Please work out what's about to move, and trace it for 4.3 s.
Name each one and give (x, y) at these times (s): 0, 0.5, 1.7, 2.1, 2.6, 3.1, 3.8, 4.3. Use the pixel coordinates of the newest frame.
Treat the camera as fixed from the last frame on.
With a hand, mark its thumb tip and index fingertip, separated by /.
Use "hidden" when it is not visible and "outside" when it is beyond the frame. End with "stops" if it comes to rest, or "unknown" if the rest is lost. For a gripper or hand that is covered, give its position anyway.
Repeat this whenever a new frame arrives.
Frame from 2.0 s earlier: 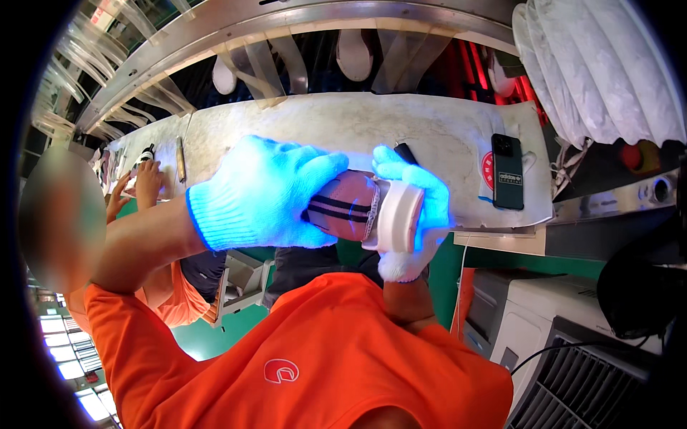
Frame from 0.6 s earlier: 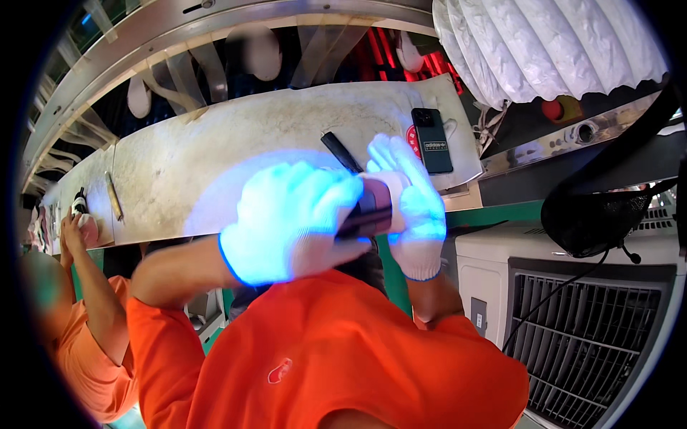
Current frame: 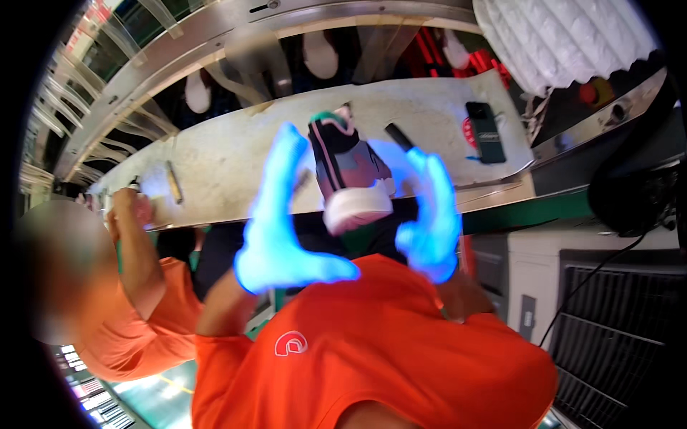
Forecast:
pink, black and white sneaker with sole: (349, 172) (316, 184) (295, 187) (301, 193) (303, 191) (296, 184) (292, 188) (287, 188)
black-handled knife: (401, 138) (388, 144) (348, 144) (344, 152) (361, 151) (359, 139) (342, 147) (341, 155)
left hand: (350, 247)/(306, 135) (298, 237)/(279, 147) (312, 227)/(291, 147) (313, 233)/(296, 159) (310, 233)/(279, 160) (301, 226)/(269, 159) (298, 231)/(265, 162) (303, 217)/(260, 151)
right hand: (393, 206)/(429, 150) (387, 156)/(393, 141) (359, 107)/(344, 130) (363, 97)/(360, 131) (370, 107)/(364, 133) (356, 123)/(347, 152) (329, 124)/(327, 154) (320, 140)/(319, 163)

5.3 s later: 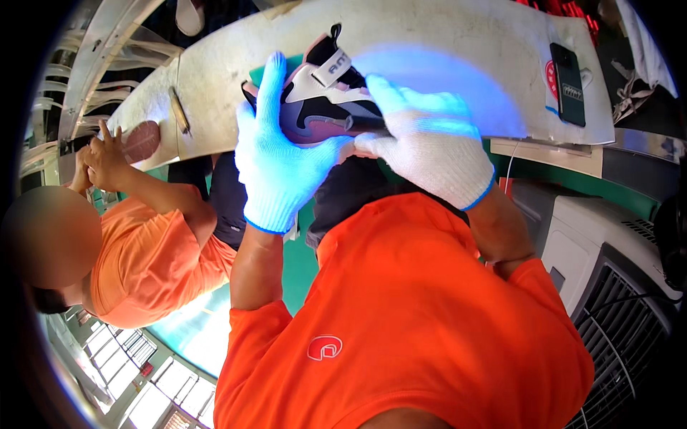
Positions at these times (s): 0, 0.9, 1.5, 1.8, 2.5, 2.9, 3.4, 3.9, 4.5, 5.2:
pink, black and white sneaker with sole: (324, 105) (395, 72) (400, 89) (415, 85) (413, 77) (415, 84) (416, 90) (422, 87) (406, 92) (403, 91)
black-handled knife: (370, 123) (491, 55) (459, 36) (492, 56) (479, 56) (473, 53) (482, 68) (476, 63) (503, 60) (503, 60)
left hand: (349, 136)/(279, 56) (330, 108)/(313, 44) (389, 126)/(386, 23) (401, 127)/(410, 28) (409, 115)/(426, 34) (410, 119)/(430, 55) (408, 121)/(429, 57) (412, 117)/(435, 53) (412, 123)/(425, 78) (417, 125)/(422, 79)
right hand: (365, 147)/(377, 82) (450, 39)/(450, 56) (419, 45)/(430, 51) (506, 6)/(489, 9) (519, 26)/(486, 25) outside/(461, 12) (497, 18)/(476, 30) outside/(481, 10) (478, 68)/(492, 21) (413, 130)/(416, 77)

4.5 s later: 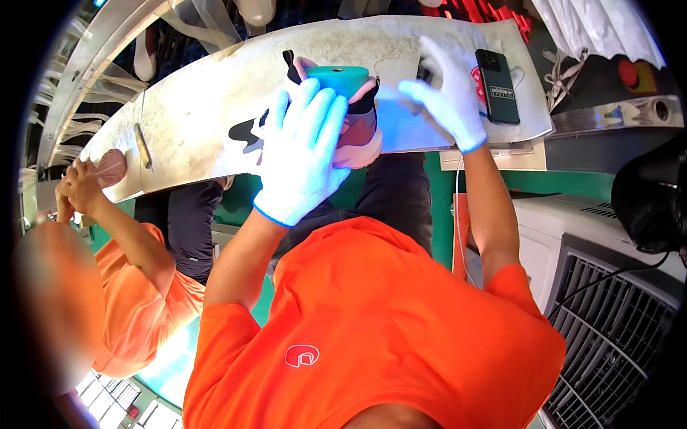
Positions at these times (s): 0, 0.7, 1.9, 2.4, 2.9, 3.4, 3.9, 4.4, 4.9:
pink, black and white sneaker with sole: (327, 118) (327, 117) (323, 117) (305, 121) (287, 168) (303, 156) (313, 76) (329, 67) (336, 73)
left hand: (338, 146)/(341, 102) (343, 147)/(339, 104) (313, 149)/(298, 94) (223, 128)/(226, 115) (262, 197)/(223, 113) (257, 148)/(241, 103) (278, 86)/(321, 71) (289, 79)/(336, 68) (290, 83)/(341, 72)
right hand: (403, 87)/(416, 41) (338, 152)/(342, 103) (337, 140)/(353, 105) (342, 129)/(358, 94) (351, 173)/(338, 126) (352, 164)/(341, 120) (306, 154)/(365, 78) (328, 132)/(386, 70) (335, 136)/(388, 75)

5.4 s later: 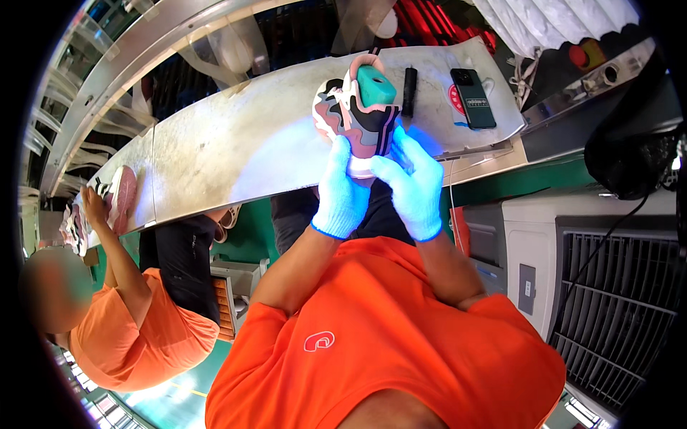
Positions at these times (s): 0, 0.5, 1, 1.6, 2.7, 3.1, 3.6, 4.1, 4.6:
pink, black and white sneaker with sole: (357, 116) (317, 122) (295, 125) (295, 124) outside hidden hidden hidden hidden
black-handled knife: (409, 97) (409, 97) (385, 100) (357, 139) (410, 123) stops
left hand: (333, 139)/(359, 125) (331, 192)/(296, 138) (289, 157)/(263, 116) (288, 156)/(262, 116) (275, 151)/(242, 135) (286, 151)/(264, 138) (264, 148)/(248, 138) (226, 61)/(218, 67) (198, 78)/(204, 75)
right hand: (375, 161)/(388, 123) (359, 117)/(337, 109) (382, 116)/(400, 84) (349, 149)/(357, 153) outside unknown

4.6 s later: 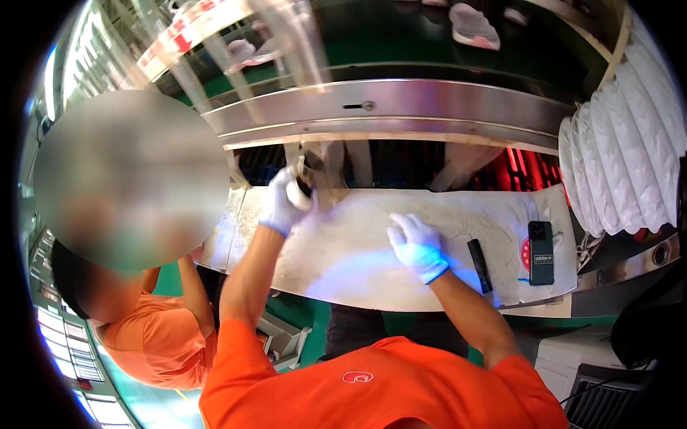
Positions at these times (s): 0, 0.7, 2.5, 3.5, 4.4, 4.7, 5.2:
black and white shoe upper on green last: (304, 184) (351, 285) (350, 283) (350, 283) (350, 283) (350, 283) (344, 281)
left hand: (293, 168)/(300, 167) (354, 325)/(376, 313) (374, 359)/(370, 354) (376, 349)/(373, 343) (373, 351)/(368, 341) (327, 333)/(317, 327) (350, 281)/(343, 276)
right hand: (392, 229)/(393, 217) (259, 55)/(281, 44) outside (388, 426)/outside outside (466, 276)/(479, 256) (390, 308)/(393, 290)

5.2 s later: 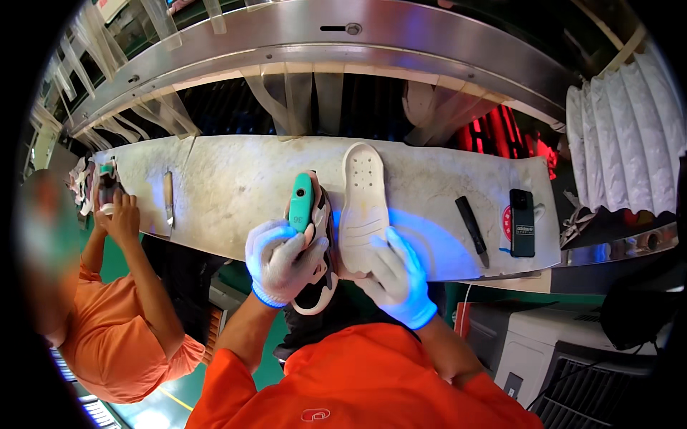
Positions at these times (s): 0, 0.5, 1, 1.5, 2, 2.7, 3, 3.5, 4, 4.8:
black and white shoe upper on green last: (311, 241) (305, 245) (328, 224) (355, 237) (357, 243) (361, 282) (361, 283) (362, 282) (353, 292) (346, 296)
white and pink shoe sole: (364, 209) (364, 235) (417, 311) (389, 314) (386, 319) (366, 350) (369, 350) (372, 349) (353, 348) (337, 358)
left hand: (320, 241)/(313, 236) (320, 315)/(297, 279) (347, 282)/(338, 230) (381, 291)/(375, 253) (366, 309)/(366, 303) (377, 362)/(352, 357) (376, 360)/(352, 359) (372, 357)/(346, 358) (349, 364)/(338, 319) (321, 353)/(334, 319)
right hand: (363, 275)/(369, 254) (383, 306)/(399, 284) (418, 333)/(428, 310) (407, 308)/(403, 276) (403, 315)/(403, 292) (369, 356)/(384, 343) (369, 355)/(385, 351) (368, 354)/(385, 349) (351, 359)/(392, 308) (328, 366)/(336, 334)

